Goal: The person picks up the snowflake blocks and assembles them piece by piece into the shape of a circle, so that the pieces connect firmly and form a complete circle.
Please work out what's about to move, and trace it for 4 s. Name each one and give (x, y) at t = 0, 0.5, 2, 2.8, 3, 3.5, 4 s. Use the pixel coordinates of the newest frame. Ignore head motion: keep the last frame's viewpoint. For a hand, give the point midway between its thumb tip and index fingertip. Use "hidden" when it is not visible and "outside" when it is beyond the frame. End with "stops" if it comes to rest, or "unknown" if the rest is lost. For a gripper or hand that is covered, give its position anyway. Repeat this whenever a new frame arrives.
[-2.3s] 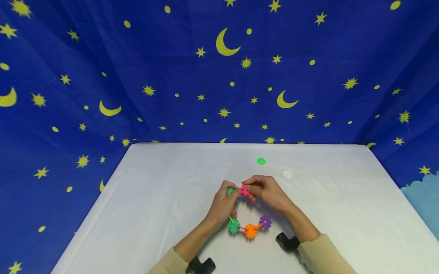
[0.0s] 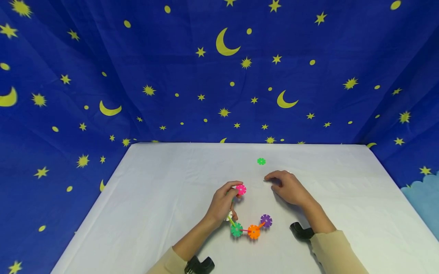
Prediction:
white snowflake block: hidden (272, 184) (253, 189) stops
right hand: (267, 183) (268, 185) (253, 192) (251, 193) stops

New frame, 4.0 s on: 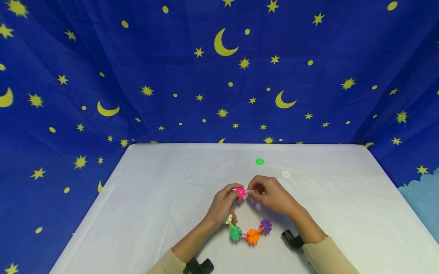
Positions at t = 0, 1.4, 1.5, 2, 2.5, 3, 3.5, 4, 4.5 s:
multicolored snowflake block chain: (236, 233) (241, 240) (241, 240) (241, 238) (245, 233) stops
white snowflake block: (249, 191) (244, 191) (245, 191) (243, 192) stops
bright green snowflake block: (260, 161) (260, 161) (260, 161) (260, 161) (260, 161) (260, 162) (261, 162) (260, 167) (259, 173)
right hand: (247, 194) (246, 192) (246, 190) (256, 177) (262, 165) (262, 159) (261, 162) (260, 165) (259, 170)

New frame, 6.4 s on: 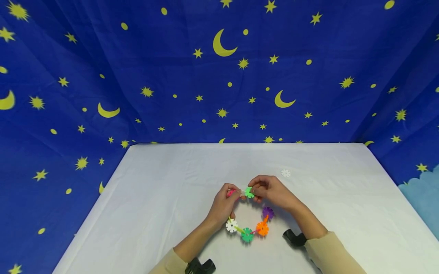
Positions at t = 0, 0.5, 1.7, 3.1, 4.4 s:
right hand: (249, 189) (247, 191) (246, 192) (279, 170) (283, 178)

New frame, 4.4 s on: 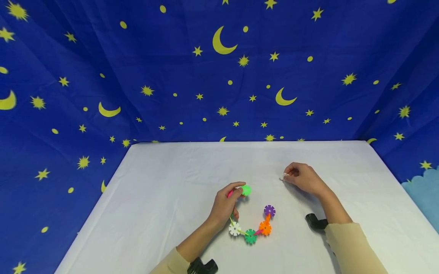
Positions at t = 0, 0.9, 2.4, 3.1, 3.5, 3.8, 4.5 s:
white snowflake block: (287, 174) (269, 181) (254, 192) (251, 191) stops
right hand: (284, 176) (265, 184) (253, 195) (250, 193) (251, 193) (252, 193) (252, 189)

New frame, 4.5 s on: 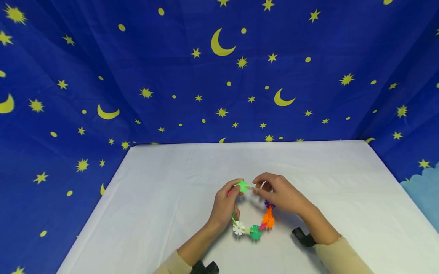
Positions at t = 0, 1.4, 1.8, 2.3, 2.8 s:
multicolored snowflake block chain: (256, 232) (257, 222) stops

